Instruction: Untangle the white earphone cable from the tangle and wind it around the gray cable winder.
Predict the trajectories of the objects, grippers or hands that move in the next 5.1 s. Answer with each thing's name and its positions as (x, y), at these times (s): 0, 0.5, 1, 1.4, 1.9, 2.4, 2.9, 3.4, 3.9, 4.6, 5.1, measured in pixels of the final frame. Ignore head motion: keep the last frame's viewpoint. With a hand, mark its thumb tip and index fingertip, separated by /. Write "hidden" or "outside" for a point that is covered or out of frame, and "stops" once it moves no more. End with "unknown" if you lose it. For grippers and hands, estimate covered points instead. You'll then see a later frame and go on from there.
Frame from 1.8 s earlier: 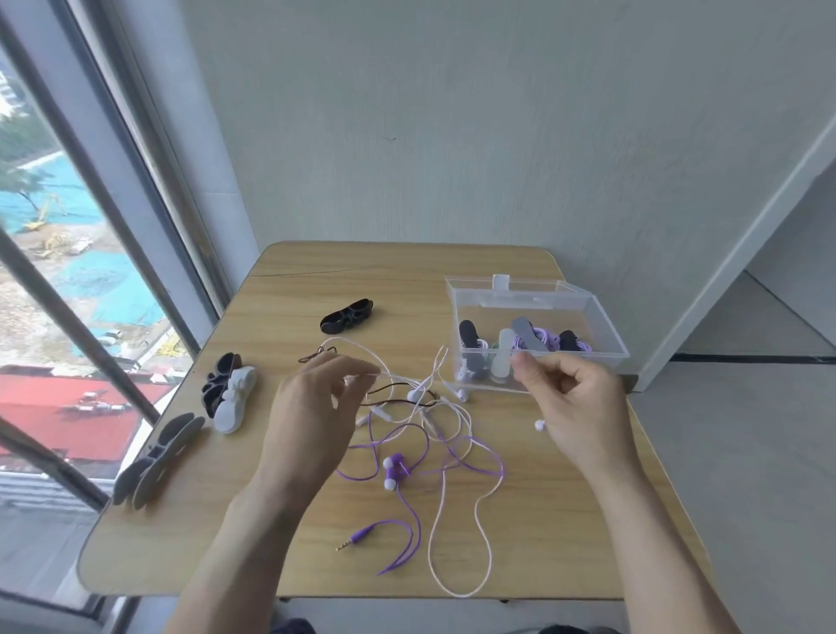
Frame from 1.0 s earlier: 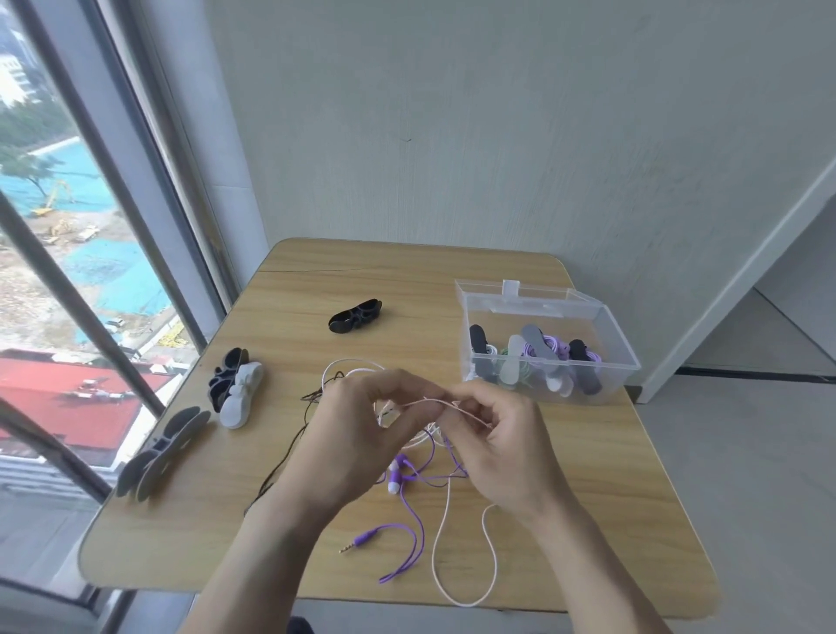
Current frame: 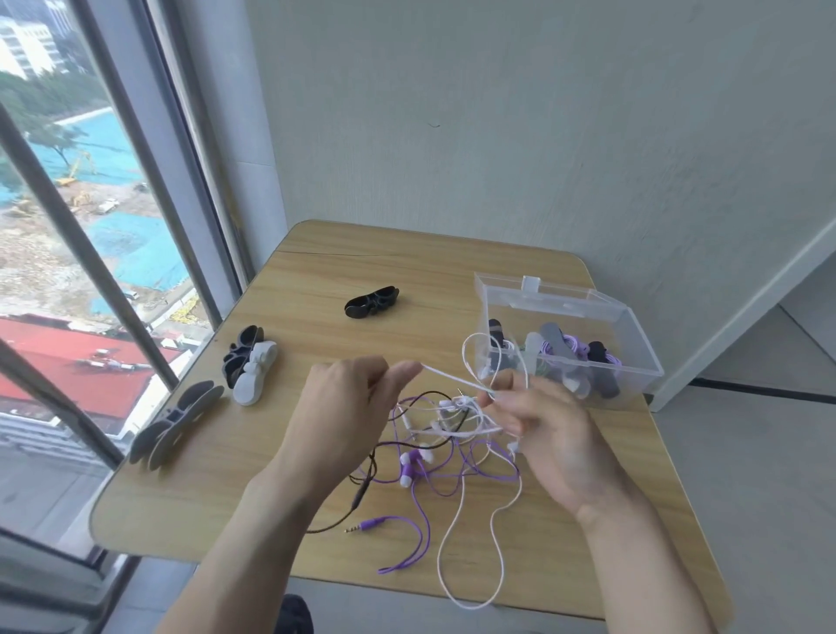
white earphone cable: (473, 390) (508, 387) (502, 445) (517, 387) (484, 440) (532, 386) (497, 400) (496, 414) (503, 409) (528, 409) (535, 411)
tangle of purple, black and white earphones: (425, 455) (424, 456) (440, 484) (429, 450) (432, 465) (434, 462) (418, 455) (427, 483) (438, 460) (435, 467) (437, 481)
left hand: (416, 356)/(376, 404) (393, 330)/(418, 359) (458, 395)/(447, 430) (418, 381)/(426, 382) (436, 364)/(430, 379) (442, 398)/(434, 402) (419, 355)/(419, 378) (477, 396)/(469, 406) (459, 381)/(469, 386) (467, 408)/(461, 412) (469, 429)/(457, 454)
right hand: (494, 396)/(486, 403) (518, 382)/(557, 334) (516, 366)/(513, 413) (603, 332)/(602, 375) (470, 401)/(468, 410) (597, 341)/(592, 344) (545, 475)/(543, 418) (506, 377)/(505, 403) (522, 372)/(513, 390) (527, 380)/(507, 380) (570, 353)/(536, 367)

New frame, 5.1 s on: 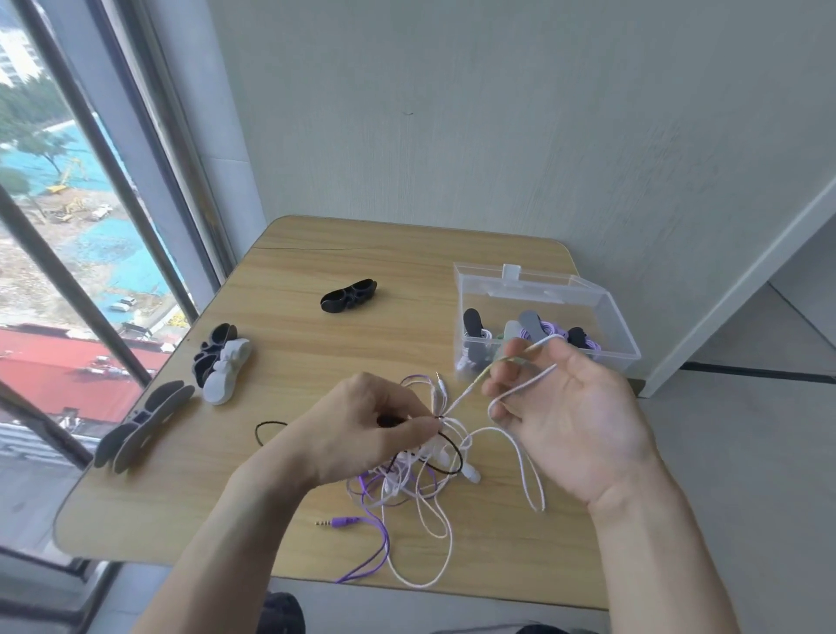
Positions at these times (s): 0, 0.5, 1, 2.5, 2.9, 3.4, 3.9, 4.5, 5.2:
white earphone cable: (503, 399) (529, 350) (519, 359) (507, 373) (503, 377) (505, 376) (453, 412) (449, 413) (451, 433)
tangle of purple, black and white earphones: (405, 473) (376, 418) (395, 439) (403, 441) (407, 432) (403, 450) (402, 459) (406, 463) (394, 471)
left hand: (438, 420)/(425, 445) (347, 337)/(364, 322) (425, 385)/(422, 401) (446, 399)/(445, 387) (423, 388)/(413, 396) (434, 402)/(446, 396) (435, 400)/(420, 405) (442, 402)/(426, 397) (443, 415)/(422, 414)
right hand: (538, 338)/(502, 353) (613, 330)/(571, 322) (629, 303)/(597, 303) (558, 332)/(534, 334) (555, 330)/(530, 338) (572, 319)/(549, 318) (434, 395)/(436, 374) (457, 418)/(454, 396) (456, 412)/(438, 394)

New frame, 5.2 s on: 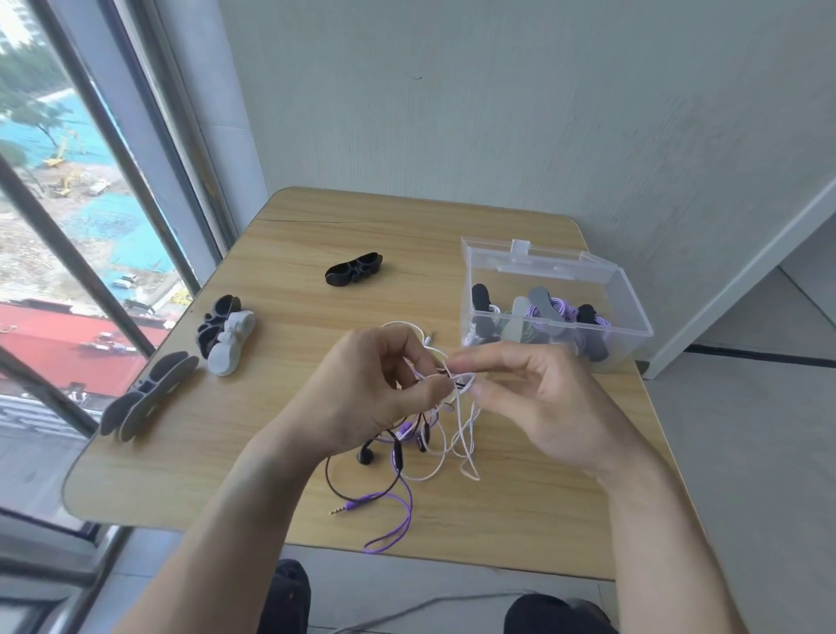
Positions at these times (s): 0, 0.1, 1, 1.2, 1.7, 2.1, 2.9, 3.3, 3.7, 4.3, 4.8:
white earphone cable: (460, 405) (458, 413) (470, 405) (464, 399) (468, 385) (470, 386) (475, 392) (536, 397) (520, 407) (498, 341) (527, 410)
tangle of purple, black and white earphones: (402, 442) (399, 443) (405, 430) (408, 431) (408, 437) (406, 439) (398, 446) (354, 401) (359, 395) (353, 380) (380, 402)
left hand: (452, 387)/(430, 386) (447, 392)/(428, 389) (436, 376)/(428, 373) (443, 368)/(432, 368) (449, 363)/(459, 355) (451, 387)/(438, 379) (456, 399)/(442, 413) (365, 311)/(354, 320) (341, 318)/(344, 289) (411, 367)/(418, 374) (417, 375)/(420, 374)
right hand: (465, 385)/(447, 367) (448, 396)/(440, 369) (471, 368)/(485, 348) (448, 377)/(459, 389) (479, 335)/(473, 344) (474, 331)/(470, 342) (461, 334)/(452, 346) (543, 331)/(539, 346) (517, 389)/(515, 362) (527, 312)/(498, 324) (506, 342)/(512, 341)

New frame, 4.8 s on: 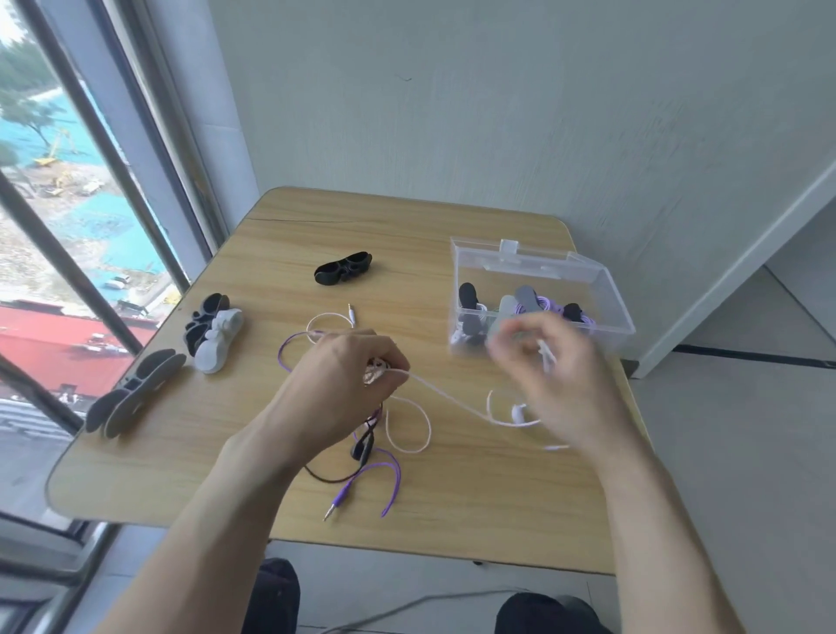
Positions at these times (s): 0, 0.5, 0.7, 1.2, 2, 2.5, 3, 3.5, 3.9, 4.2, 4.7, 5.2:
white earphone cable: (509, 405) (499, 406) (474, 414) (518, 372) (482, 343) (558, 360) (530, 379) (531, 383) (502, 389) (504, 386) (504, 387) (488, 389)
tangle of purple, black and white earphones: (366, 399) (376, 414) (376, 421) (388, 392) (386, 418) (380, 410) (332, 372) stops
left hand: (403, 372)/(406, 371) (408, 383)/(408, 368) (411, 385)/(413, 367) (389, 316)/(383, 356) (404, 370)/(439, 342) (378, 352)/(384, 360) (463, 365)/(452, 299) (433, 380)/(419, 421) (395, 310)/(426, 310) (403, 323)/(415, 315) (431, 371)/(441, 395) (354, 310)/(379, 287)
right hand: (489, 339)/(495, 338) (399, 423)/(421, 401) (409, 384)/(411, 411) (570, 317)/(577, 342) (501, 301)/(479, 320) (618, 276)/(605, 288) (531, 313)/(504, 335) (547, 315)/(535, 343) (473, 369)/(483, 394) (403, 435)/(416, 459) (461, 365)/(469, 391) (389, 428)/(386, 456)

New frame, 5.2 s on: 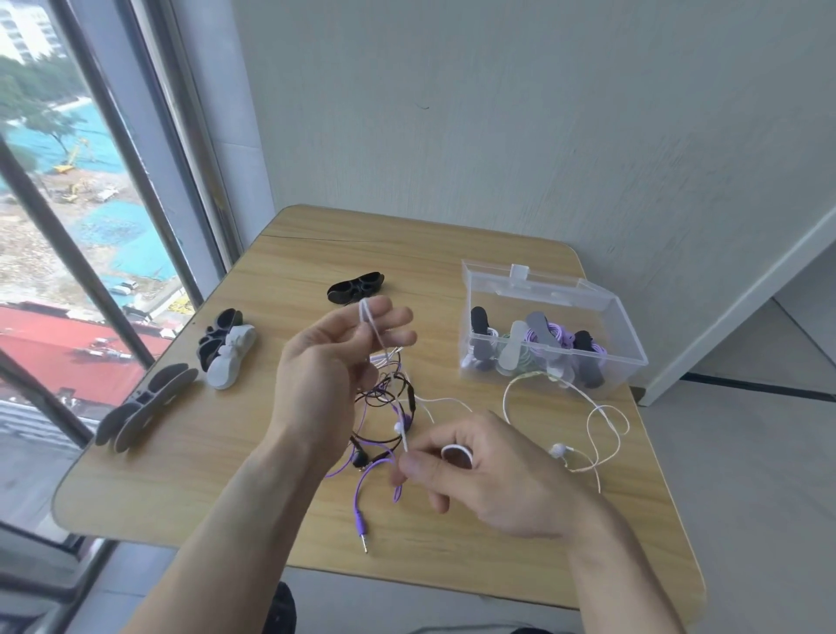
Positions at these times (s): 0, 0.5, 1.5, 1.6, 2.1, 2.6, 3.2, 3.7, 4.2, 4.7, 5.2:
white earphone cable: (503, 418) (523, 411) (483, 377) (433, 355) (486, 427) (423, 383) (468, 396) (444, 423) (526, 420) (479, 410) (423, 354)
left hand: (370, 333)/(396, 311) (438, 376)/(420, 399) (414, 329)/(428, 333) (395, 317)/(430, 313) (476, 380)/(435, 438) (424, 363)/(434, 333) (445, 355)/(423, 393) (434, 349)/(448, 369) (434, 361)/(381, 401) (418, 339)/(379, 394) (388, 311)/(396, 348)
right hand: (402, 454)/(398, 483) (530, 368)/(548, 407) (514, 376)/(498, 408) (476, 396)/(464, 429) (505, 393)/(508, 424) (433, 447)/(440, 481) (501, 396)/(501, 441) (447, 432)/(443, 476) (532, 420)/(548, 438) (561, 405)/(537, 352) (459, 381)/(452, 417)

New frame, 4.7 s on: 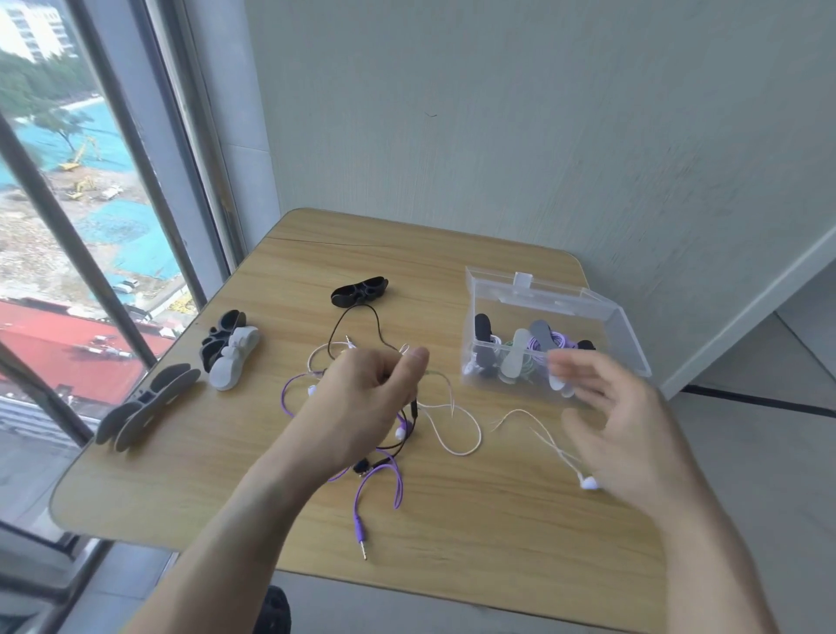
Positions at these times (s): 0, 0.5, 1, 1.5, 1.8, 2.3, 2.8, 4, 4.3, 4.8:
white earphone cable: (483, 418) (428, 360) (440, 407) (431, 382) (383, 348) (470, 430) (436, 376) (464, 375) (403, 383) (380, 386)
gray cable winder: (148, 404) (148, 404) (148, 404) (148, 404) (148, 404) (148, 404) (148, 404) (148, 404) (148, 404) (247, 363)
left hand: (423, 345)/(383, 399) (394, 316)/(401, 354) (435, 364)/(427, 411) (432, 335)/(441, 383) (392, 349)/(405, 329) (450, 397)/(428, 455) (428, 339)/(441, 383) (359, 355)/(377, 340) (200, 362)/(171, 328) (258, 320)/(254, 322)
right hand: (564, 414)/(541, 361) (463, 388)/(455, 425) (443, 397)/(442, 440) (475, 388)/(478, 431) (411, 438)/(395, 453) (444, 431)/(448, 437) (462, 371)/(430, 366) (488, 354)/(467, 382) (429, 362)/(411, 383) (397, 362)/(383, 384)

